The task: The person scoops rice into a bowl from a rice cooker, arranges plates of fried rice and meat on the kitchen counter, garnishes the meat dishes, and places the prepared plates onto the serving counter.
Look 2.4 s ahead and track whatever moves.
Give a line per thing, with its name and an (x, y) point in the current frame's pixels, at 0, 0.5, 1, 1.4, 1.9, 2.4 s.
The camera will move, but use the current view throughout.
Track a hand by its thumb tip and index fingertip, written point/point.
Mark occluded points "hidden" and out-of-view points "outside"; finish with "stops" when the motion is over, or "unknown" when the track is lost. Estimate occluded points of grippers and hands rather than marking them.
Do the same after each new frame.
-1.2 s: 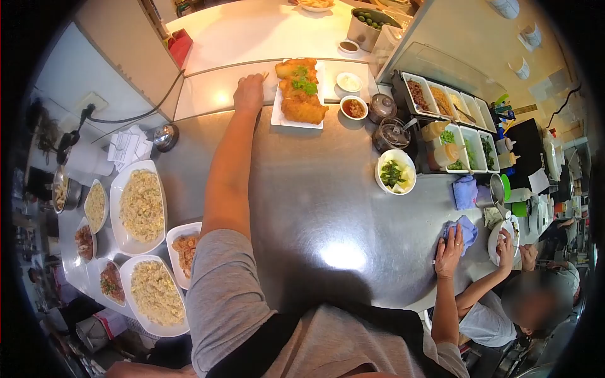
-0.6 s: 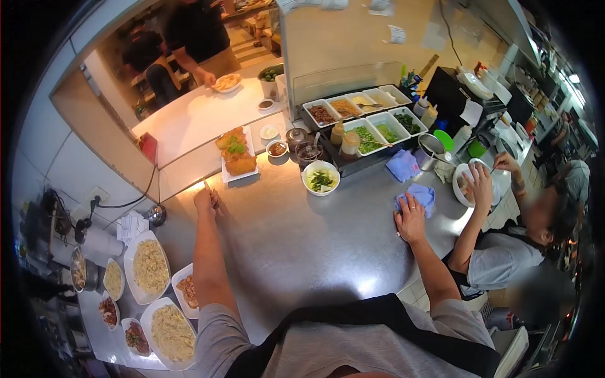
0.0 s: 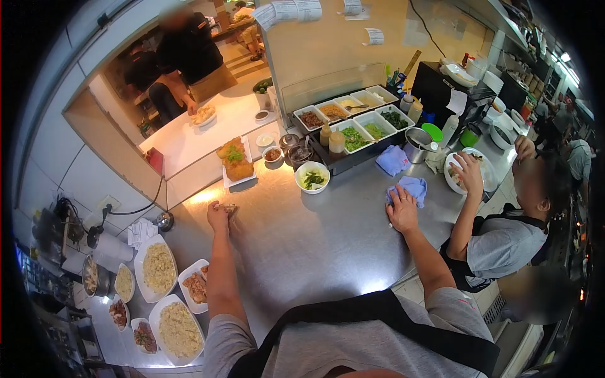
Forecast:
wooden clothespin: (229, 206) (234, 213) (231, 200) (294, 221) (350, 203) (350, 203)
left hand: (223, 205)/(219, 201) (231, 217)/(229, 216) (229, 207)/(230, 211) (285, 223)/(286, 228) (332, 326)/(335, 321) (302, 331)/(295, 330)
right hand: (389, 206)/(393, 192) (390, 205)/(393, 191) (388, 204)/(390, 191) (391, 203)/(394, 190) (395, 198)/(402, 184) (404, 291)/(397, 296)

